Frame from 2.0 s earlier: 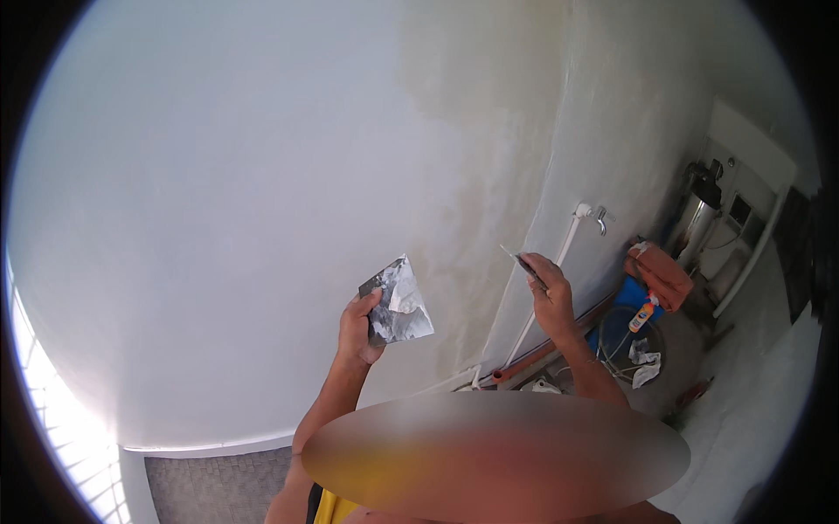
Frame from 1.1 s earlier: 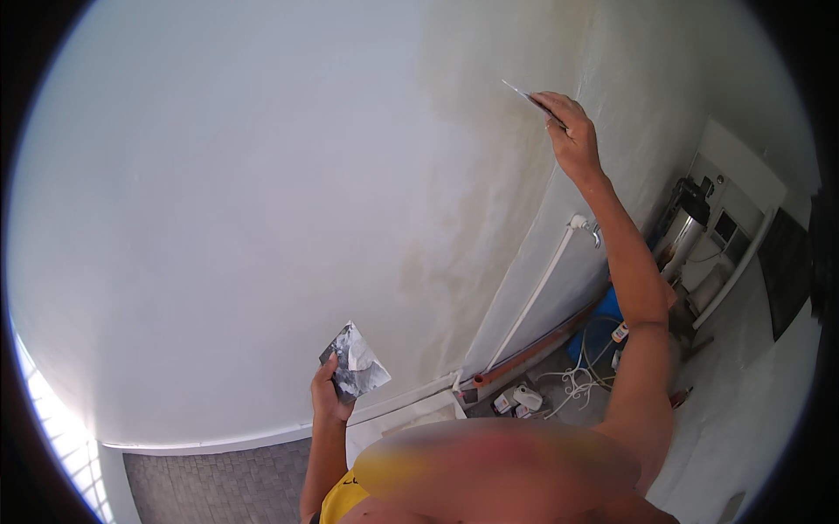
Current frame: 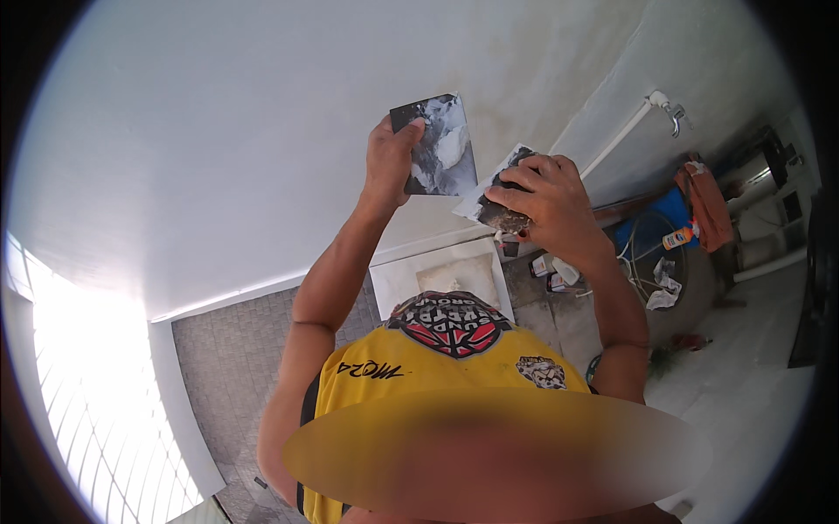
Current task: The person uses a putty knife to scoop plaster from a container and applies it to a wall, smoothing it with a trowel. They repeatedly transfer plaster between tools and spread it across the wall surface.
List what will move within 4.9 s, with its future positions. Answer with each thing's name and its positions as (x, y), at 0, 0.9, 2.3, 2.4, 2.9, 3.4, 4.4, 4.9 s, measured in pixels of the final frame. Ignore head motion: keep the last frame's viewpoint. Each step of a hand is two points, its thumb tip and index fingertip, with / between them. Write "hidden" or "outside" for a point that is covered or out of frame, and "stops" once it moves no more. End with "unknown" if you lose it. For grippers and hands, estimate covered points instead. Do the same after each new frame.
plaster-covered metal scraper: (437, 145) (447, 157) (351, 259) (353, 258) (355, 248) (358, 249) (367, 240) (354, 246)
metal scraper with dark grip: (501, 194) (499, 201) outside outside outside hidden outside outside
left hand: (418, 118)/(423, 116) (414, 129)/(416, 123) (337, 250)/(344, 244) (338, 250)/(344, 243) (342, 243)/(347, 235) (344, 242)/(350, 236) (350, 232)/(356, 226) (340, 242)/(346, 234)
right hand: (518, 207)/(493, 188) (496, 206)/(492, 199) outside outside outside outside outside outside

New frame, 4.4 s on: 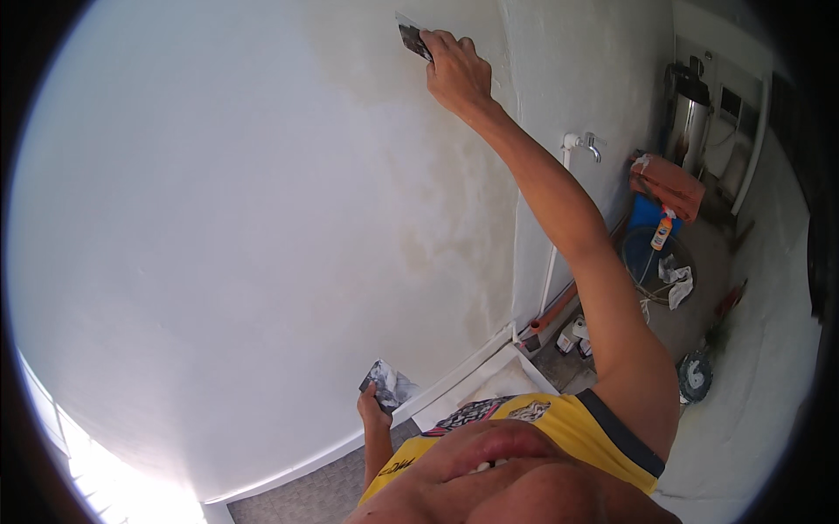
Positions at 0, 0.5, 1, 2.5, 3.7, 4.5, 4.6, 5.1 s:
plaster-covered metal scraper: (388, 386) (379, 395) (383, 399) (384, 403) (389, 384) (386, 390) (388, 391) (392, 387)
metal scraper with dark grip: (416, 38) (451, 19) (483, 32) (462, 54) (520, 79) (524, 88) (496, 74) (365, 143)
left hand: (371, 383)/(374, 377) (366, 394)/(369, 387) (368, 396)/(371, 388) (368, 401)/(372, 393) (364, 380)/(375, 368) (361, 391)/(373, 377) (364, 391)/(375, 377) (366, 383)/(378, 370)
right hand: (433, 62)/(426, 37) (466, 45)/(460, 20) (502, 42)/(484, 20) (464, 84)/(472, 61) (509, 88)/(516, 79) (516, 97)/(522, 87) (491, 89)/(499, 77) (383, 180)/(377, 147)

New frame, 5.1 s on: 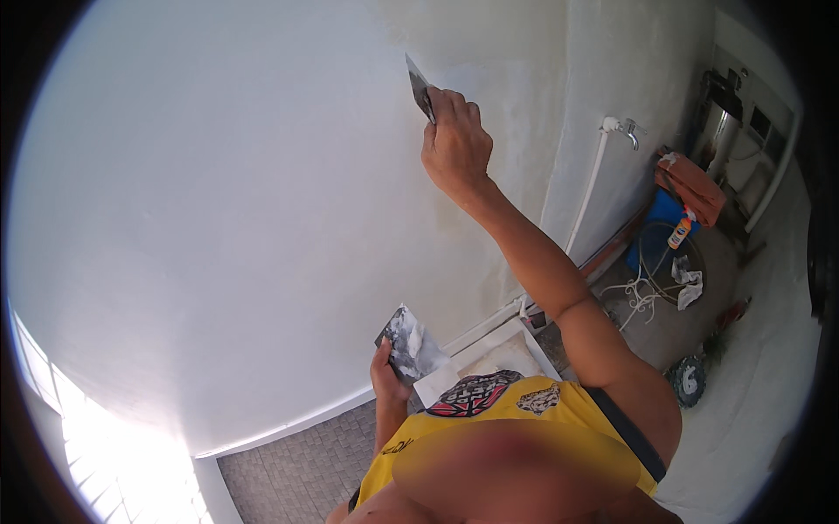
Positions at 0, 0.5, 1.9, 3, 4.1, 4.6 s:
metal scraper with dark grip: (419, 86) (490, 20) (528, 40) (517, 8) (525, 89) outside
right hand: (433, 127)/(432, 92) (481, 47)/(497, 31) (545, 57)/(535, 29) (539, 21)/outside (545, 92)/(523, 67) outside

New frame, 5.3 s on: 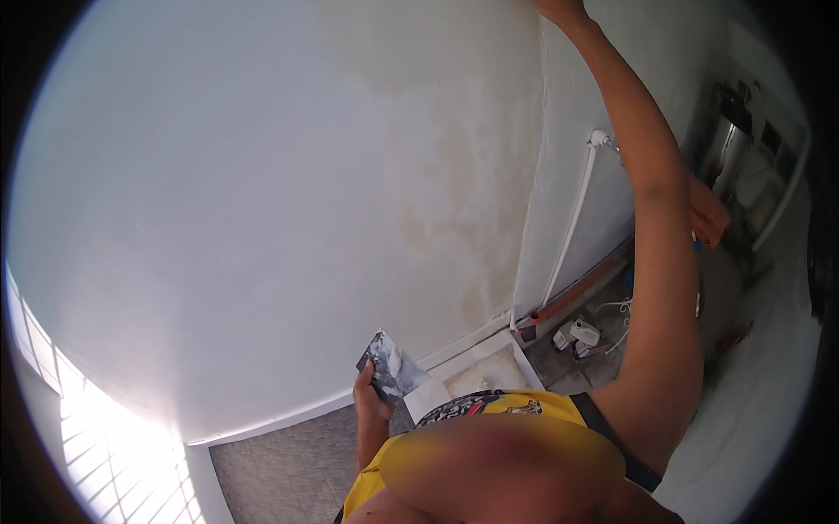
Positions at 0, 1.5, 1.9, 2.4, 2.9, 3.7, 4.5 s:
metal scraper with dark grip: hidden (502, 47) (552, 32) (512, 150) (533, 105) (529, 63) (511, 139)
right hand: outside (527, 61)/(498, 33) (555, 40)/(543, 4) (528, 156)/(513, 128) (541, 126)/(542, 98) (524, 91)/(533, 77) (529, 154)/(508, 126)

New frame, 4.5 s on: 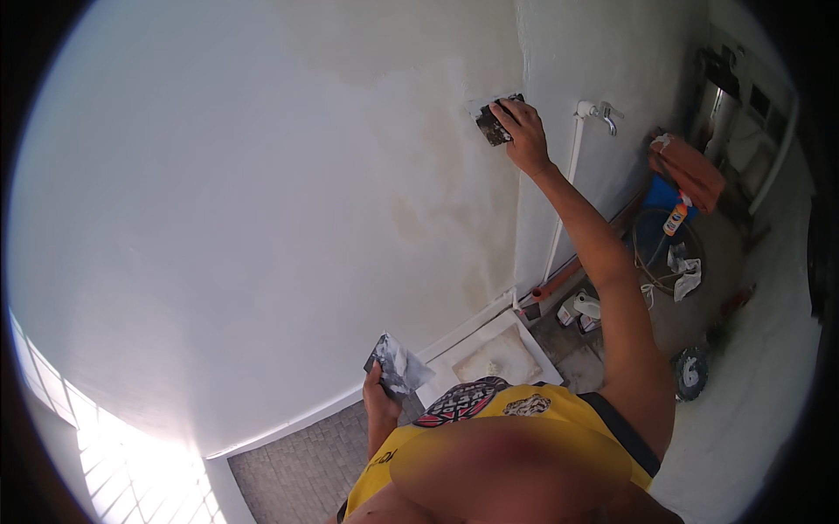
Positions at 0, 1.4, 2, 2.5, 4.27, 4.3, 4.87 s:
metal scraper with dark grip: (497, 119) (504, 121) outside outside hidden hidden (520, 94)
right hand: (517, 133)/(493, 107) (523, 127)/(502, 101) (519, 1)/outside outside outside outside (524, 111)/(516, 83)

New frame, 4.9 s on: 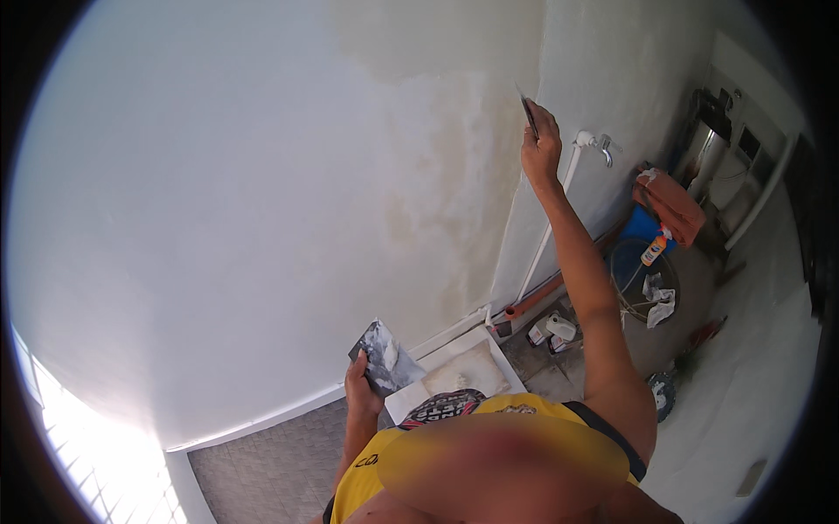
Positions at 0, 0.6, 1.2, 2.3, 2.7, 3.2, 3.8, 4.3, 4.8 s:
plaster-covered metal scraper: (384, 358) (379, 360) (379, 360) (427, 286) (400, 316) (319, 306) (329, 318) stops
metal scraper with dark grip: (527, 111) (557, 90) (571, 27) (491, 317) (508, 206) (456, 116) (394, 103) (368, 68) (409, 47)
left hand: (362, 351)/(375, 342) (356, 353)/(369, 341) (356, 355)/(369, 343) (402, 303)/(412, 276) (383, 312)/(393, 306) (291, 296)/(304, 281) (307, 308)/(318, 298) (309, 311)/(320, 298) (316, 314)/(324, 303)
right hand: (528, 128)/(525, 100) (553, 105)/(558, 88) (569, 18)/outside (507, 312)/(493, 305) (514, 215)/(508, 205) (460, 136)/(469, 112) (404, 131)/(410, 103) (375, 101)/(375, 67) (437, 56)/(394, 38)

